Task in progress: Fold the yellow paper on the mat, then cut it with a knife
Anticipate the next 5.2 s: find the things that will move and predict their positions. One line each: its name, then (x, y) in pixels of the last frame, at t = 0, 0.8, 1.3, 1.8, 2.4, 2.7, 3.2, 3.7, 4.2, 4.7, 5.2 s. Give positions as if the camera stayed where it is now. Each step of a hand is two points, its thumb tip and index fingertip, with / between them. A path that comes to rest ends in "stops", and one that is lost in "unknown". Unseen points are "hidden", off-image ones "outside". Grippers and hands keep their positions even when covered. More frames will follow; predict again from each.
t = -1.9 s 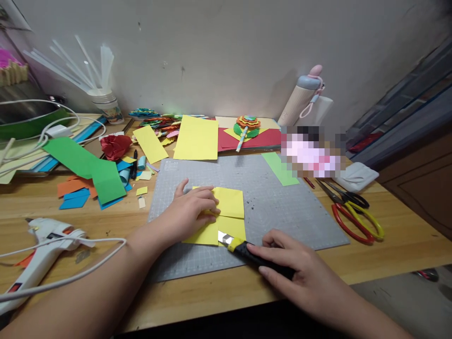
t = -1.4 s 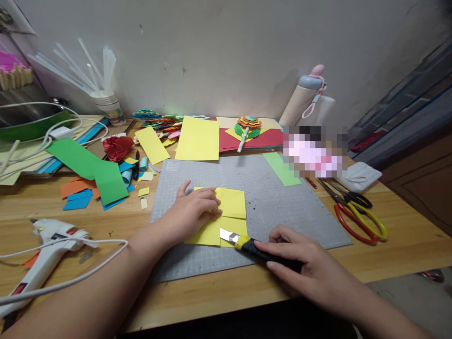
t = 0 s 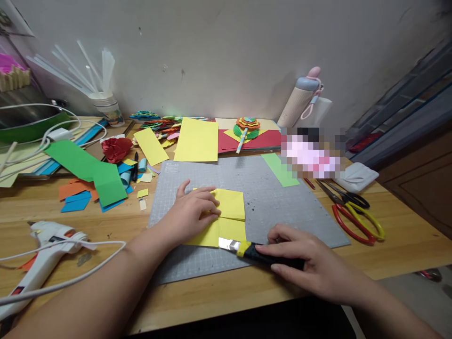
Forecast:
black and yellow utility knife: (261, 254) (261, 265) (260, 263) (260, 264) (259, 277) (260, 276) (261, 275) (269, 279) (260, 249) (256, 245) (257, 244)
right hand: (275, 264)/(253, 248) (277, 278)/(255, 263) (278, 276)/(254, 260) (277, 277)/(254, 260) (276, 292)/(253, 272) (275, 291)/(253, 268) (274, 287)/(252, 263) (284, 294)/(262, 273) (274, 262)/(255, 246) (271, 254)/(251, 239) (271, 253)/(251, 239)

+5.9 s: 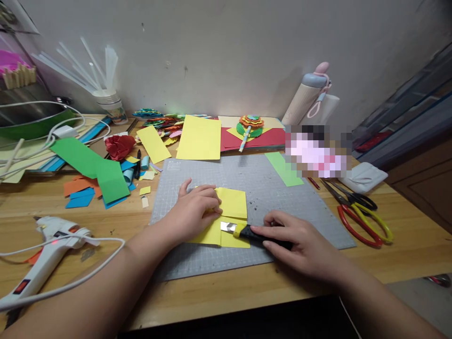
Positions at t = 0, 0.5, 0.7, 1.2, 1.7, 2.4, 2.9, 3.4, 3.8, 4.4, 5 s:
creased yellow paper square: (220, 217) (220, 217) (220, 217) (220, 217) (220, 217) (220, 217) (218, 215) (217, 219) (218, 226) (217, 203) (216, 207)
black and yellow utility knife: (256, 235) (260, 234) (258, 238) (257, 243) (256, 237) (306, 232) (284, 234) (290, 230) (289, 250) (264, 179) (280, 218)
left hand: (220, 212)/(218, 217) (218, 213)/(219, 218) (218, 213)/(219, 217) (217, 213)/(219, 218) (217, 213)/(218, 218) (210, 197)/(215, 185) (203, 192)/(206, 192) (207, 211)/(198, 212) (209, 207)/(203, 220) (227, 218)/(233, 225) (196, 189)/(201, 186)
right hand: (272, 241)/(251, 230) (275, 239)/(254, 229) (274, 245)/(253, 233) (273, 251)/(253, 236) (274, 247)/(255, 234) (312, 238)/(290, 225) (276, 237)/(265, 224) (280, 232)/(273, 219) (281, 251)/(265, 237) (258, 188)/(257, 177) (272, 221)/(266, 207)

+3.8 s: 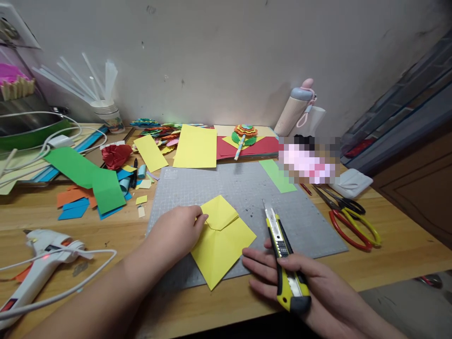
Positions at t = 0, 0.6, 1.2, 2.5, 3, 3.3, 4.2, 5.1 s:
creased yellow paper square: (215, 234) (214, 212) (213, 215) (215, 220) stops
black and yellow utility knife: (284, 256) (258, 186) (275, 224) (275, 239) (278, 239) (275, 238) (273, 245) (265, 244)
left hand: (206, 215)/(200, 228) (224, 227)/(230, 233) (193, 197)/(198, 194) (213, 220)/(229, 223) (213, 220)/(229, 223) (215, 221)/(227, 224) (216, 220)/(225, 226) (212, 219)/(213, 227)
right hand: (277, 258)/(261, 244) (253, 196)/(251, 184) (268, 228)/(261, 214) (280, 243)/(266, 228) (281, 248)/(266, 230) (278, 247)/(264, 229) (273, 256)/(258, 235) (268, 256)/(252, 238)

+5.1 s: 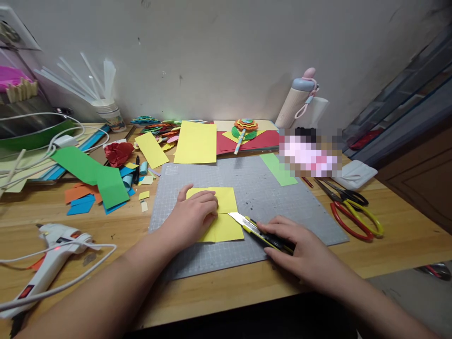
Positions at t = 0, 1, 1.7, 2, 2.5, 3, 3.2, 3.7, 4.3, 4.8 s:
black and yellow utility knife: (263, 234) (255, 235) (255, 235) (253, 239) (255, 230) (254, 230) (272, 230) (263, 232) (255, 231) (251, 231)
right hand: (266, 246)/(250, 229) (261, 245)/(243, 225) (260, 247)/(243, 229) (260, 251)/(241, 232) (263, 241)/(246, 227) (268, 243)/(249, 228) (277, 239)/(263, 223) (271, 241)/(254, 225) (264, 243)/(247, 226) (261, 243)/(244, 228)

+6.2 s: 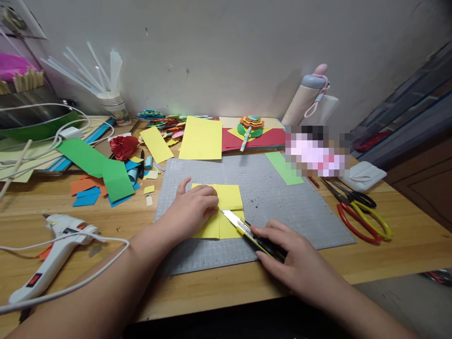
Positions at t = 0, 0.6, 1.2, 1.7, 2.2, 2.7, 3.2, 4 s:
creased yellow paper square: (219, 210) (219, 210) (219, 210) (218, 211) (213, 217) stops
black and yellow utility knife: (253, 237) (273, 250) (255, 261) (254, 270) (268, 270) (269, 267) (266, 258) (264, 246)
left hand: (213, 207)/(213, 214) (215, 226)/(216, 213) (218, 222)/(215, 214) (220, 219)/(215, 215) (224, 221)/(215, 210) (225, 221)/(215, 210) (225, 221)/(216, 211) (217, 214)/(215, 211)
right hand: (263, 252)/(246, 232) (282, 261)/(261, 239) (270, 268)/(249, 252) (272, 286)/(245, 257) (288, 282)/(260, 259) (283, 278)/(259, 252) (279, 266)/(255, 247) (277, 254)/(253, 238)

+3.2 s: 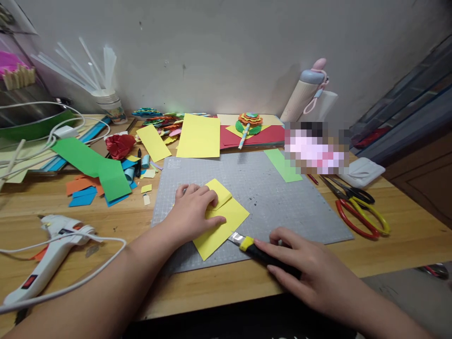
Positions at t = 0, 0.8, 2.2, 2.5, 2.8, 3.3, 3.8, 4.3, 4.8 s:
black and yellow utility knife: (264, 256) (262, 244) (258, 228) (255, 224) (255, 221) (252, 212) (267, 218) (269, 221) (252, 215)
left hand: (223, 219)/(214, 209) (215, 212)/(213, 210) (214, 212)/(214, 208) (214, 212)/(214, 208) (209, 209)/(213, 209) (210, 210)/(213, 208) (223, 219)/(214, 209) (231, 230)/(217, 216) (231, 227)/(217, 214)
right hand: (278, 264)/(254, 244) (275, 251)/(251, 236) (275, 230)/(249, 222) (273, 227)/(249, 219) (269, 223)/(246, 218) (267, 214)/(247, 209) (281, 219)/(257, 214) (282, 223)/(258, 216) (266, 214)/(245, 212)

